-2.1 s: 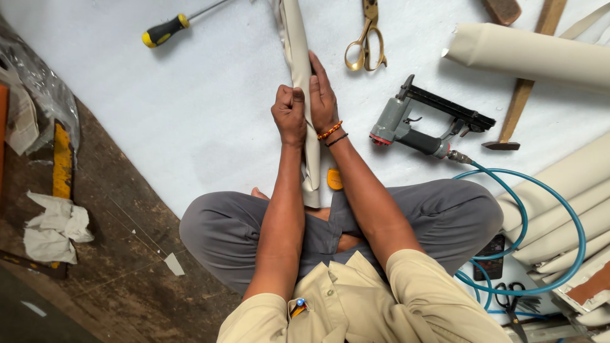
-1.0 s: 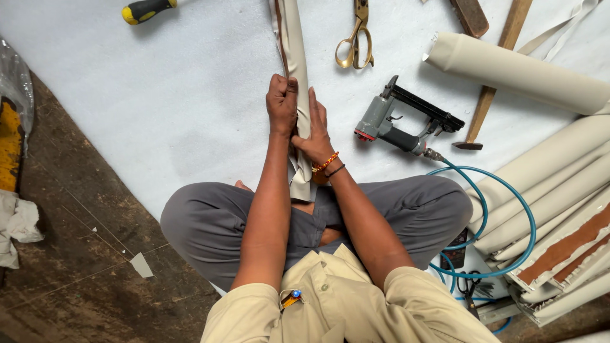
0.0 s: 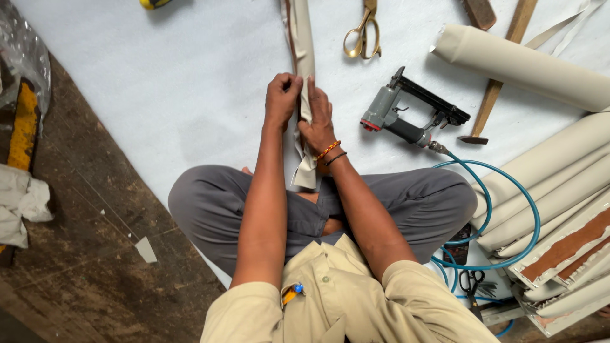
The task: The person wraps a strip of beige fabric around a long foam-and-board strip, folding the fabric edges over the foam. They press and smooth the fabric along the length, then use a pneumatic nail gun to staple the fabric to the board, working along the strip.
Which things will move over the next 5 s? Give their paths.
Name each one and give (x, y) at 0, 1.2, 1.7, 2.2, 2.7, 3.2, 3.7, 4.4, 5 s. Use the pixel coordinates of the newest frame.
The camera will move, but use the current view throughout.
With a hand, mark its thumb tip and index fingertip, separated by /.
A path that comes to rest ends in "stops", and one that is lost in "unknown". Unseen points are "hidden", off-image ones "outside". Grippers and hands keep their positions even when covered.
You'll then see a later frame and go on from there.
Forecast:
beige fabric-wrapped board strip: (303, 69) (307, 66) (296, 72) (263, 83) (269, 83) (280, 71) (297, 62) (294, 58) (291, 61)
left hand: (303, 74)/(301, 82) (311, 80)/(324, 42) (296, 76)/(301, 68) (268, 90)/(249, 72) (271, 93)/(266, 78) (277, 86)/(275, 58) (290, 90)/(282, 59) (291, 88)/(286, 30) (286, 92)/(298, 23)
right hand: (301, 123)/(310, 75) (303, 118)/(319, 74) (305, 121)/(312, 77) (304, 103)/(283, 58) (300, 100)/(287, 73) (311, 66)/(305, 47) (336, 36)/(317, 46) (333, 16)/(309, 28) (330, 17)/(307, 29)

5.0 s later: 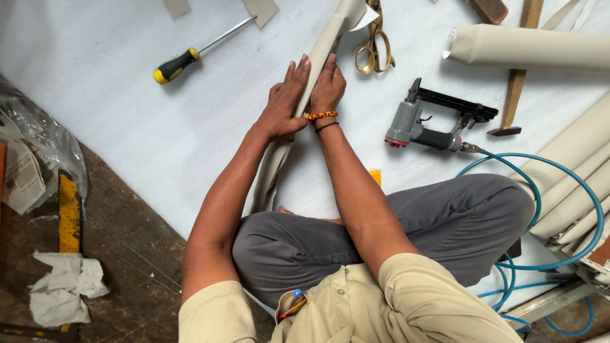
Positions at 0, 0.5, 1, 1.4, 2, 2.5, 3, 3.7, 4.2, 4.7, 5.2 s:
beige fabric-wrapped board strip: (304, 95) (307, 96) (291, 98) (288, 102) (285, 95) (286, 94) (285, 93) (302, 82) (305, 87) stops
grey pneumatic staple gun with blue hose: (435, 116) (435, 116) (435, 116) (435, 116) (398, 95) (336, 66) (352, 62) (421, 111) stops
left hand: (303, 124)/(304, 58) (306, 123)/(319, 56) (296, 102)/(310, 58) (292, 96)/(308, 56) (292, 94)/(307, 57) (292, 94)/(302, 64) (290, 92)/(303, 58) (311, 72)/(285, 37) (313, 121)/(291, 62) (311, 121)/(288, 62) (312, 124)/(296, 60)
right hand: (336, 48)/(314, 62) (337, 52)/(315, 59) (318, 43)/(304, 58) (384, 108)/(400, 112) (405, 118)/(412, 99) (347, 92)/(347, 73) (367, 89)/(374, 65) (331, 53)/(330, 65) (320, 33)/(315, 60) (320, 42)/(305, 64) (323, 47)/(305, 63)

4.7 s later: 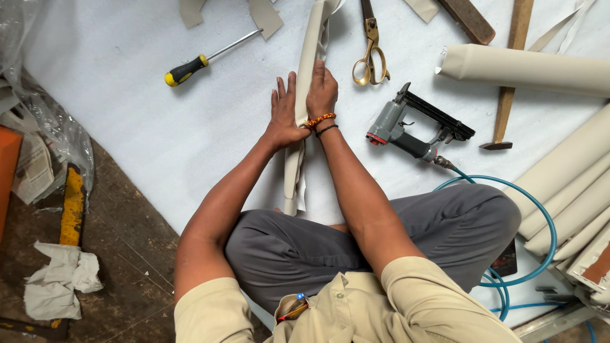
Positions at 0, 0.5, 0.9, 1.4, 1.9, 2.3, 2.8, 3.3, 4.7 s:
grey pneumatic staple gun with blue hose: (415, 123) (415, 123) (415, 123) (415, 123) (413, 120) (384, 104) (323, 73) (405, 92) (419, 110)
left hand: (310, 130)/(290, 74) (311, 132)/(298, 72) (313, 129)/(300, 63) (300, 115)/(300, 68) (298, 108)/(300, 64) (297, 107)/(300, 66) (297, 106)/(297, 76) (299, 104)/(305, 63) (316, 144)/(289, 94)
right hand: (321, 56)/(306, 76) (323, 61)/(307, 76) (321, 60)/(306, 77) (307, 54)/(300, 76) (388, 142)/(410, 127) (393, 126)/(398, 108) (343, 91)/(342, 77) (405, 119)/(408, 97) (315, 89)/(308, 107)

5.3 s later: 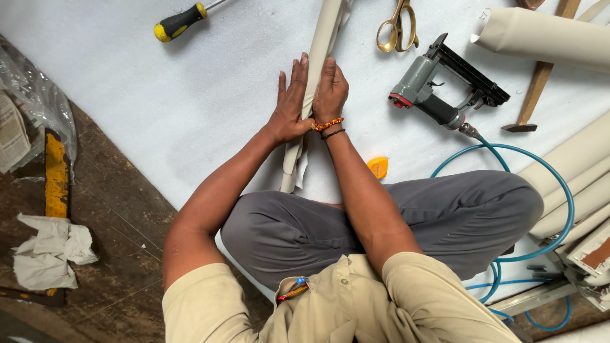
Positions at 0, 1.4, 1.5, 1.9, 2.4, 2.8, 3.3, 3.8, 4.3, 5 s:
beige fabric-wrapped board strip: (313, 76) (306, 66) (306, 65) (301, 63) (301, 67) (300, 68) (304, 59) (292, 62) stops
grey pneumatic staple gun with blue hose: (443, 84) (443, 84) (443, 84) (441, 79) (351, 65) (341, 60) (438, 85) (457, 94) (451, 105) (475, 133)
left hand: (313, 125)/(303, 61) (301, 100)/(305, 42) (299, 99)/(305, 40) (294, 97)/(296, 36) (298, 97)/(298, 36) (296, 97)/(298, 35) (298, 95)/(299, 32) (337, 110)/(328, 69) (372, 142)/(387, 148) (409, 186)/(420, 169)
right hand: (333, 61)/(314, 73) (316, 54)/(312, 72) (347, 63)/(350, 73) (416, 106)/(428, 91) (362, 83)/(364, 66) (356, 79)/(356, 60) (423, 108)/(428, 93) (459, 106)/(474, 82) (493, 98)/(450, 97) (497, 101)/(469, 105)

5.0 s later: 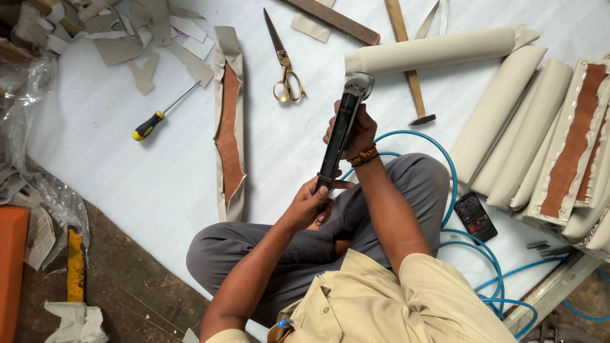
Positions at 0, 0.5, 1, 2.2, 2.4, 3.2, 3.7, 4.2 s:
grey pneumatic staple gun with blue hose: (344, 129) (339, 132) (323, 137) (307, 131) (287, 122) (331, 137) (327, 140) (326, 140)
left hand: (324, 184)/(340, 173) (325, 202)/(334, 174) (301, 174)/(297, 146) (299, 136)/(290, 114) (272, 130)/(264, 109) (330, 147)/(319, 126) (332, 149)/(319, 127) (339, 153)/(318, 120)
right hand: (364, 106)/(345, 114) (356, 107)/(340, 119) (343, 108)/(320, 114) (325, 109)/(317, 125) (291, 111)/(296, 109) (358, 113)/(333, 122) (351, 116)/(327, 121) (349, 117)/(325, 122)

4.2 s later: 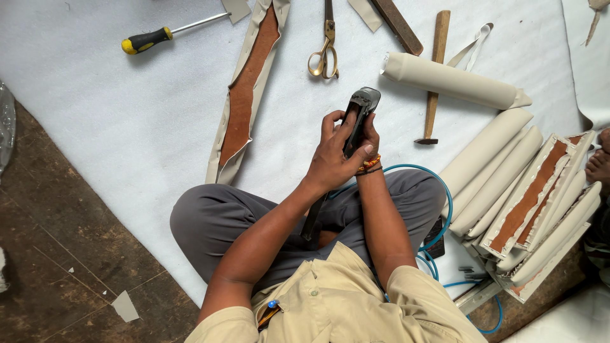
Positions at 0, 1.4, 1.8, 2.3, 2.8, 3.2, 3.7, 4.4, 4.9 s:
grey pneumatic staple gun with blue hose: (352, 131) (372, 134) (401, 130) (401, 132) (393, 129) (370, 128) (358, 124) (387, 127) (389, 129)
left hand: (367, 149)/(355, 109) (351, 182)/(347, 162) (347, 212)/(332, 202) (344, 221)/(329, 208) (339, 188)/(332, 186) (309, 142)/(312, 126) (298, 143)/(311, 127) (350, 177)/(341, 183) (331, 184)/(316, 190)
right hand: (373, 115)/(351, 112) (383, 120)/(365, 120) (401, 125)/(390, 114) (403, 125)/(391, 117) (407, 117)/(387, 115) (400, 109)/(372, 116) (387, 110)/(360, 104) (412, 113)/(386, 114) (416, 115)/(391, 115)

